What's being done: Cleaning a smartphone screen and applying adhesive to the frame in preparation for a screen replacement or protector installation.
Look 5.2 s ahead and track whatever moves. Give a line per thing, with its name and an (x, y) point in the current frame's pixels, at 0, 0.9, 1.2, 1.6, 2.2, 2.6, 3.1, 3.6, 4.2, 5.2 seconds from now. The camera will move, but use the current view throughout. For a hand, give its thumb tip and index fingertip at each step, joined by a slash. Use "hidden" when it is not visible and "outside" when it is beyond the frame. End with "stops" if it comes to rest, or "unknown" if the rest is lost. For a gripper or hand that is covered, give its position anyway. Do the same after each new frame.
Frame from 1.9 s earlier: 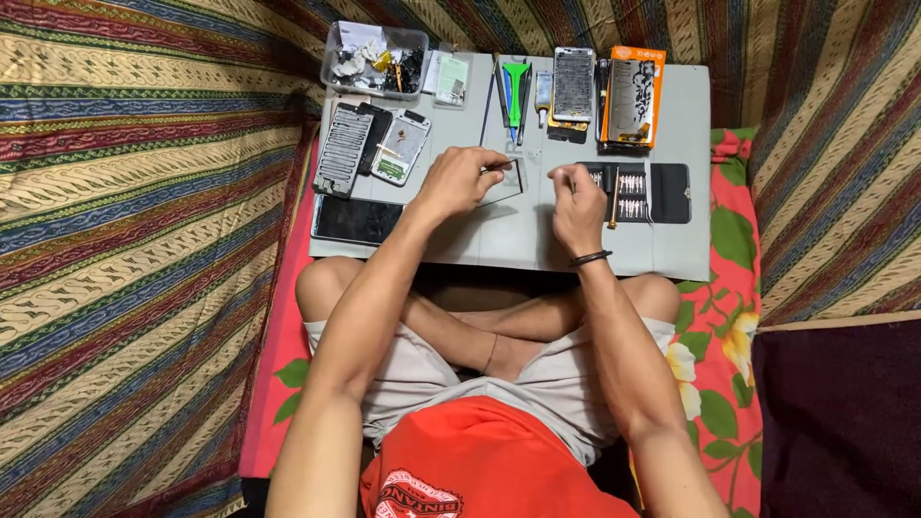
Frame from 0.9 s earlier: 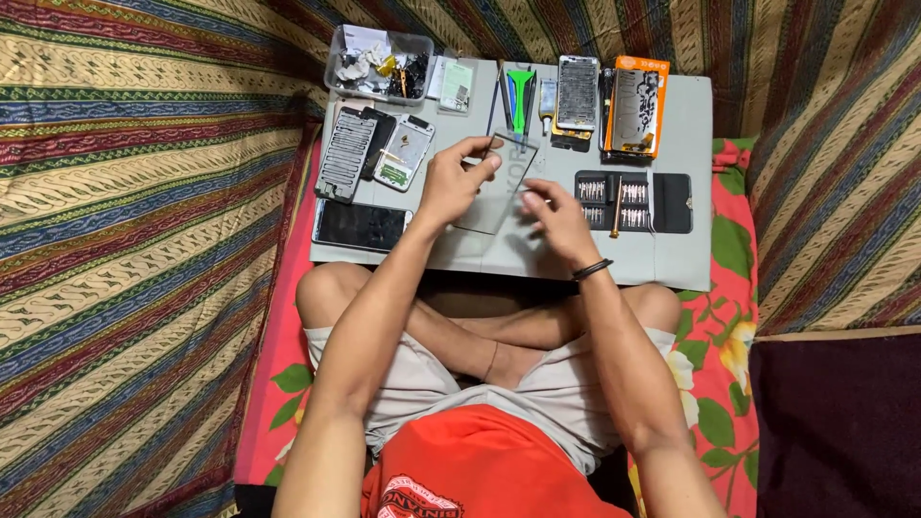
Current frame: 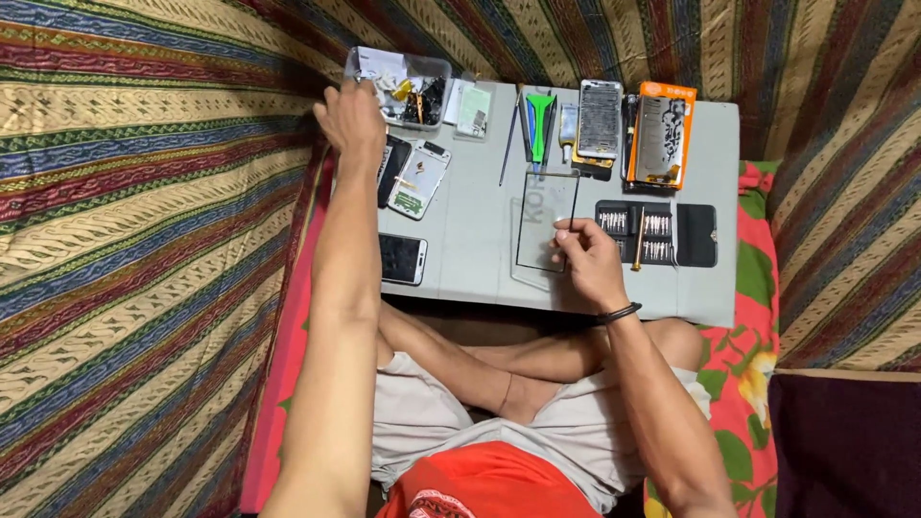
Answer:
black-bordered glass screen panel: (547, 222) (546, 234) (548, 246) (555, 265) (554, 254) (546, 268) (562, 260) (571, 244) (596, 239) (450, 168)
crumpled white tissue: (403, 114) (519, 197) (520, 218) (542, 218) (524, 217) (545, 217) (535, 229) (535, 202) (510, 209) (535, 239)
left hand: (366, 105)/(369, 93) (511, 205)/(501, 199) (516, 213)/(512, 197) (534, 203)/(531, 197) (521, 212)/(515, 204) (536, 206)/(534, 201) (526, 220)/(524, 218) (528, 197)/(521, 188) (496, 198)/(500, 198) (448, 192)/(449, 183)
right hand: (562, 236)/(557, 229) (569, 234)/(557, 231) (571, 245)/(560, 242) (566, 263)/(557, 258) (576, 251)/(566, 250) (561, 268)/(555, 265) (586, 255)/(576, 254) (598, 242)/(587, 241) (622, 242)/(614, 240) (533, 231)/(539, 230)

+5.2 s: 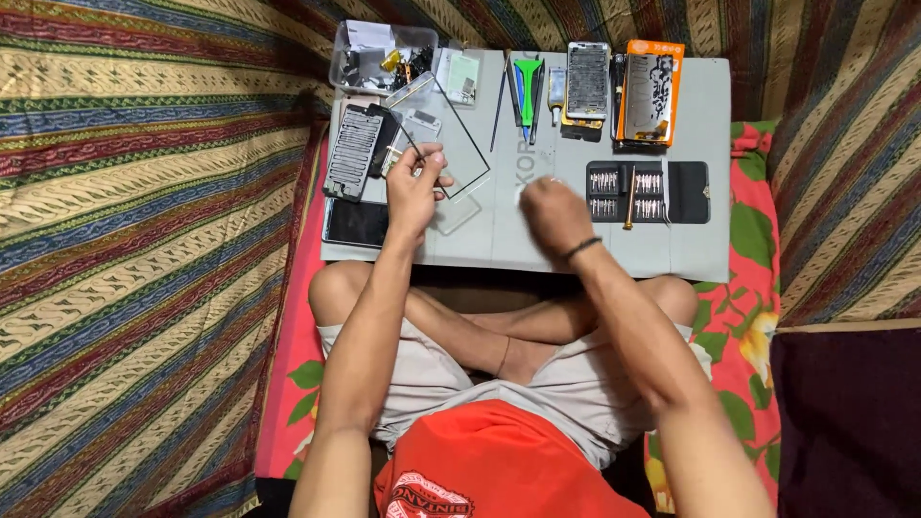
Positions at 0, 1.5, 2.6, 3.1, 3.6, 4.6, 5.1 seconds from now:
black-bordered glass screen panel: (439, 135) (413, 139) (446, 153) (456, 157) (462, 159) (527, 210) (517, 206)
crumpled white tissue: (521, 197) (460, 217) hidden (537, 188) (538, 174) (578, 183) (609, 167)
flat metal pry tool with white label: (570, 204) (570, 204) (547, 245) stops
left hand: (437, 158)/(439, 150) (416, 160)/(417, 153) (441, 170)/(443, 162) (451, 173)/(455, 165) (456, 175)/(459, 167) (509, 216)/(524, 206) (497, 211)/(508, 201)
right hand: (524, 198)/(530, 197) (466, 212)/(472, 218) (553, 278)/(545, 254) (545, 190)/(548, 190) (546, 172)/(546, 171) (566, 180)/(565, 184) (608, 162)/(612, 152)

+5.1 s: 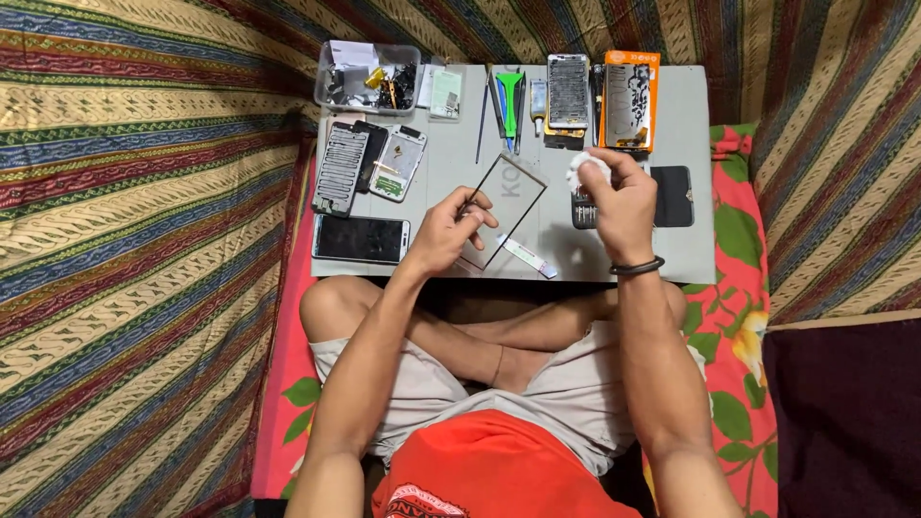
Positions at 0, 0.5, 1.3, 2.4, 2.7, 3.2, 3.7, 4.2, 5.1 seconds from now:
black-bordered glass screen panel: (498, 211) (491, 215) (506, 225) (511, 218) (508, 208) (503, 185) (490, 198) (478, 190) hidden
crumpled white tissue: (584, 171) (572, 175) (558, 169) (564, 181) (574, 185) (559, 185) hidden hidden hidden
left hand: (479, 217)/(489, 207) (479, 217)/(482, 216) (493, 228)/(496, 226) (497, 216)/(500, 214) (497, 213)/(499, 207) (519, 229)/(518, 205) (512, 217)/(516, 199) (504, 207)/(504, 186) (489, 244)/(489, 240)
right hand: (582, 166)/(587, 156) (568, 173)/(571, 166) (548, 164)/(554, 162) (552, 173)/(551, 169) (599, 160)/(569, 165) (565, 194)/(560, 186) (559, 192)/(555, 194) (525, 263)/(531, 250) (487, 260)/(494, 256)

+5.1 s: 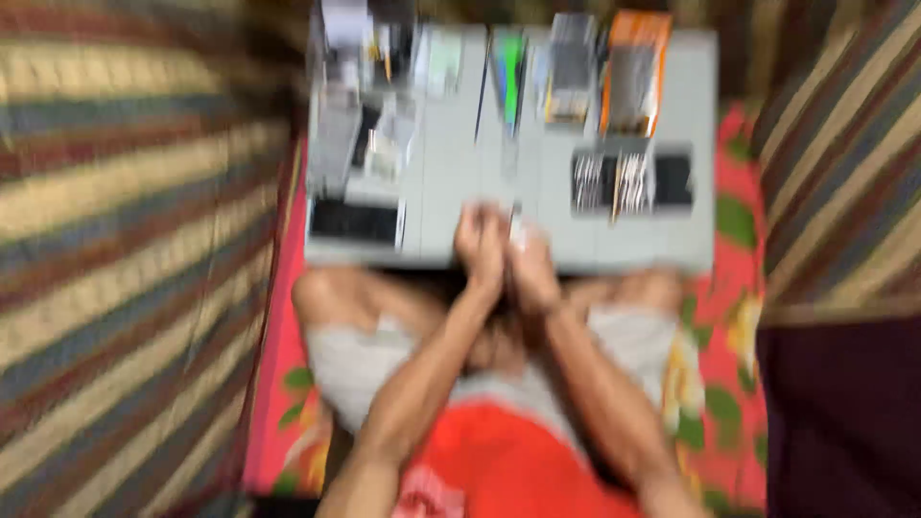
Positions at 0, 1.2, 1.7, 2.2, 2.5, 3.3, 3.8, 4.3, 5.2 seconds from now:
black-bordered glass screen panel: hidden (482, 199) (495, 204) (511, 223) (519, 228) stops
flat metal pry tool with white label: (518, 233) (562, 179) (605, 156) (608, 200) (602, 207) (599, 209) (594, 207) (593, 209) (584, 215)
left hand: (493, 215)/(493, 211) (490, 171)/(489, 174) (503, 178)/(512, 158) (522, 193)/(535, 165) (529, 199)/(539, 172) stops
right hand: (492, 232)/(498, 228) (554, 175)/(558, 173) (620, 134)/(645, 104) (569, 173)/(581, 170) (567, 175)/(576, 177) (565, 172)/(574, 176) (561, 173)/(571, 176) (563, 173)/(571, 176) (556, 175)/(563, 179)

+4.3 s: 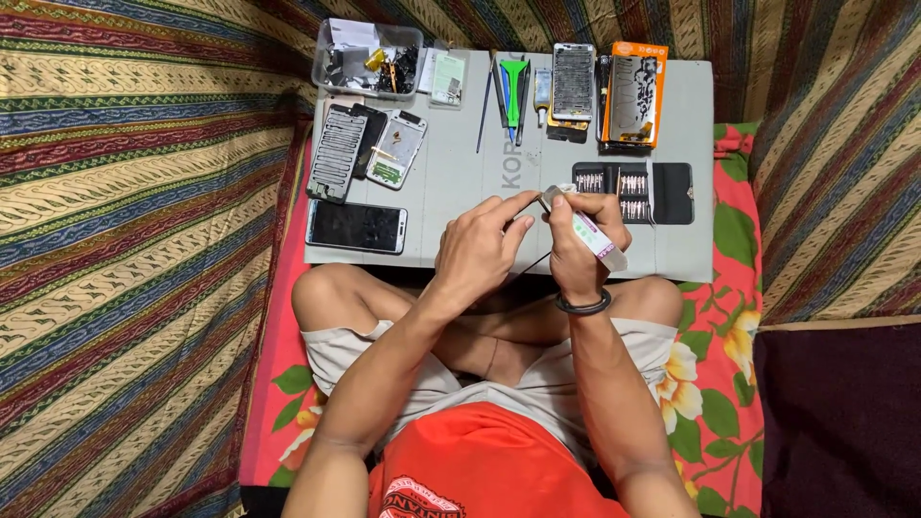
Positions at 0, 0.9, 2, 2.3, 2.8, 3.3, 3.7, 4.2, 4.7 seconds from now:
flat metal pry tool with white label: (587, 230) (578, 235) (573, 239) (580, 235) (585, 233) (580, 234) (578, 234) (606, 222) (593, 226)
left hand: (527, 219)/(536, 197) (526, 219)/(533, 195) (522, 216)/(528, 192) (520, 220)/(528, 198) (522, 220)/(532, 197) (517, 220)/(527, 197) (517, 222)/(526, 200) (498, 206)/(500, 199) (523, 203)/(522, 196)
right hand: (559, 195)/(567, 198) (552, 196)/(559, 200) (545, 201)/(554, 202) (541, 205)/(550, 205) (550, 205)/(558, 205) (541, 205)/(549, 206) (539, 207)/(548, 205) (579, 190)/(586, 189) (566, 194)/(575, 190)

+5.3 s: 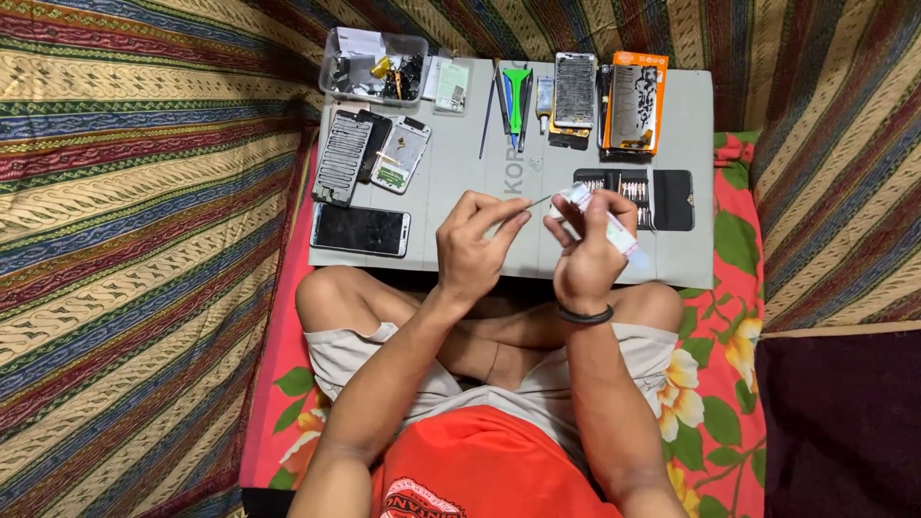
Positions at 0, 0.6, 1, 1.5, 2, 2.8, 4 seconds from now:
black-bordered glass screen panel: (515, 245) (489, 214) (501, 248) (511, 249) (510, 249) (515, 249) (501, 254)
flat metal pry tool with white label: (604, 224) (599, 217) (607, 236) (598, 235) (591, 237) (629, 230) (609, 234)
left hand: (526, 214)/(526, 199) (546, 237)/(544, 204) (524, 209)/(523, 206) (529, 217)/(530, 220) (529, 216)/(531, 218) (531, 214)/(532, 217) (526, 227)/(531, 216)
right hand: (603, 198)/(600, 191) (562, 201)/(566, 193) (582, 206)/(565, 194) (563, 205)/(561, 211) (554, 207)/(552, 212) (615, 198)/(602, 186) (584, 208)/(587, 201)

